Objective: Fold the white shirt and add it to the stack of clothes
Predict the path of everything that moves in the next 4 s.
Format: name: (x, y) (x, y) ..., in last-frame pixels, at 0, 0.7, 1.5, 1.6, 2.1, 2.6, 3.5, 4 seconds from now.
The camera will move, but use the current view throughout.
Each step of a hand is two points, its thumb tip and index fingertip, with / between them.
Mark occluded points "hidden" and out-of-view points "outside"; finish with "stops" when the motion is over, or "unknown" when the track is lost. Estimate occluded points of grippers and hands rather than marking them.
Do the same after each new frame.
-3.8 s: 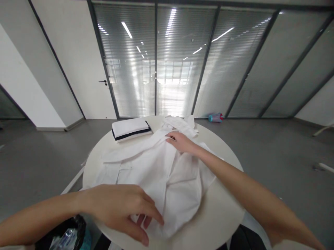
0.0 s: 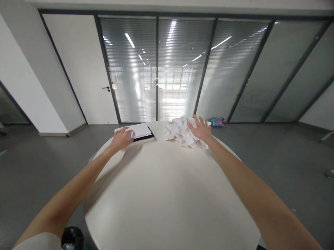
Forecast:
white shirt: (137, 131) (136, 115) (173, 172) (171, 172) (176, 173) (164, 178) (162, 200) (160, 197)
left hand: (132, 138)/(133, 133) (129, 122)/(128, 119) (142, 159)/(134, 164) (150, 165)/(156, 165) (138, 168)/(142, 170) unknown
right hand: (187, 123)/(194, 115) (170, 144)/(168, 141) (198, 160)/(197, 148) (185, 165)/(182, 157) (213, 157)/(209, 155) (197, 167)/(192, 163) (183, 174)/(181, 175) (172, 179)/(172, 177)

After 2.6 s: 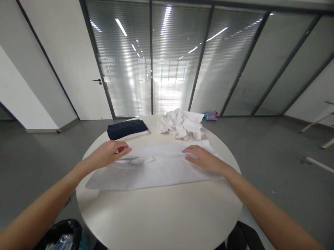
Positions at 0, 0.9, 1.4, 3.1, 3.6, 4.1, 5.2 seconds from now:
white shirt: (157, 167) (154, 188) (153, 185) (151, 127) (178, 121) (177, 121) (184, 121)
right hand: (188, 157)/(184, 153) (175, 163)/(174, 165) (165, 169)/(165, 166) unknown

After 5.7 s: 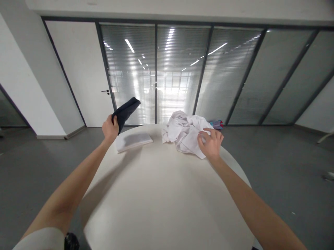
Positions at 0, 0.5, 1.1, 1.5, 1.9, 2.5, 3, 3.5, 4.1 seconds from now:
dark navy shirt: (125, 112) (158, 170) (162, 186) (162, 185) (161, 184) (159, 187) (158, 194) (158, 188) (151, 174)
left hand: (115, 117)/(116, 118) (163, 154)/(155, 159) (128, 167)/(129, 169) (143, 173)/(155, 177) (82, 158)/(85, 164) (144, 191)/(149, 181) (139, 211)/(146, 213) (144, 178)/(145, 175) (142, 172)/(139, 157)
right hand: (199, 135)/(198, 133) (163, 154)/(163, 152) (188, 162)/(185, 163) (174, 175)/(168, 177) (233, 163)/(230, 167) (174, 179)/(167, 183) (166, 170)/(168, 172) (161, 159)/(162, 141) (161, 142)/(162, 147)

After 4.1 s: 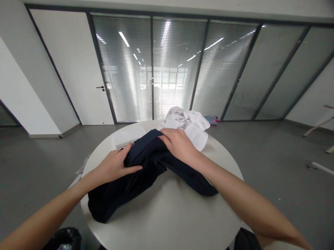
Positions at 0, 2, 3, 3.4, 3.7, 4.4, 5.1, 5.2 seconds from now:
dark navy shirt: (149, 165) (152, 181) (164, 123) (184, 102) (180, 119) (177, 117) (181, 118) (181, 118)
white shirt: (128, 138) (128, 138) (128, 138) (128, 138) (128, 138) (134, 136) (141, 153) (139, 159)
left hand: (141, 164)/(137, 150) (156, 142)/(161, 133) (137, 131)/(141, 125) (137, 139)/(140, 140) (139, 144)/(142, 144) (126, 140)/(127, 139) (118, 136)/(118, 138) (117, 147)/(115, 147)
right hand: (158, 135)/(159, 141) (151, 157)/(152, 144) (165, 125)/(170, 108) (177, 105)/(179, 93) (170, 124)/(174, 116) (176, 111)/(179, 109) (157, 171)/(153, 161) (160, 170)/(159, 165)

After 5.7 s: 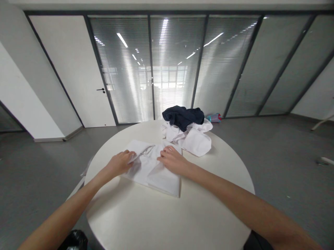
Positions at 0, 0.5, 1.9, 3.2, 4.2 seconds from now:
white shirt: (152, 167) (167, 177) (165, 187) (158, 185) (159, 168)
right hand: (163, 161)/(159, 162) (241, 179)/(235, 183) (178, 142)/(179, 147) (160, 171)/(157, 163) (184, 103)/(181, 102)

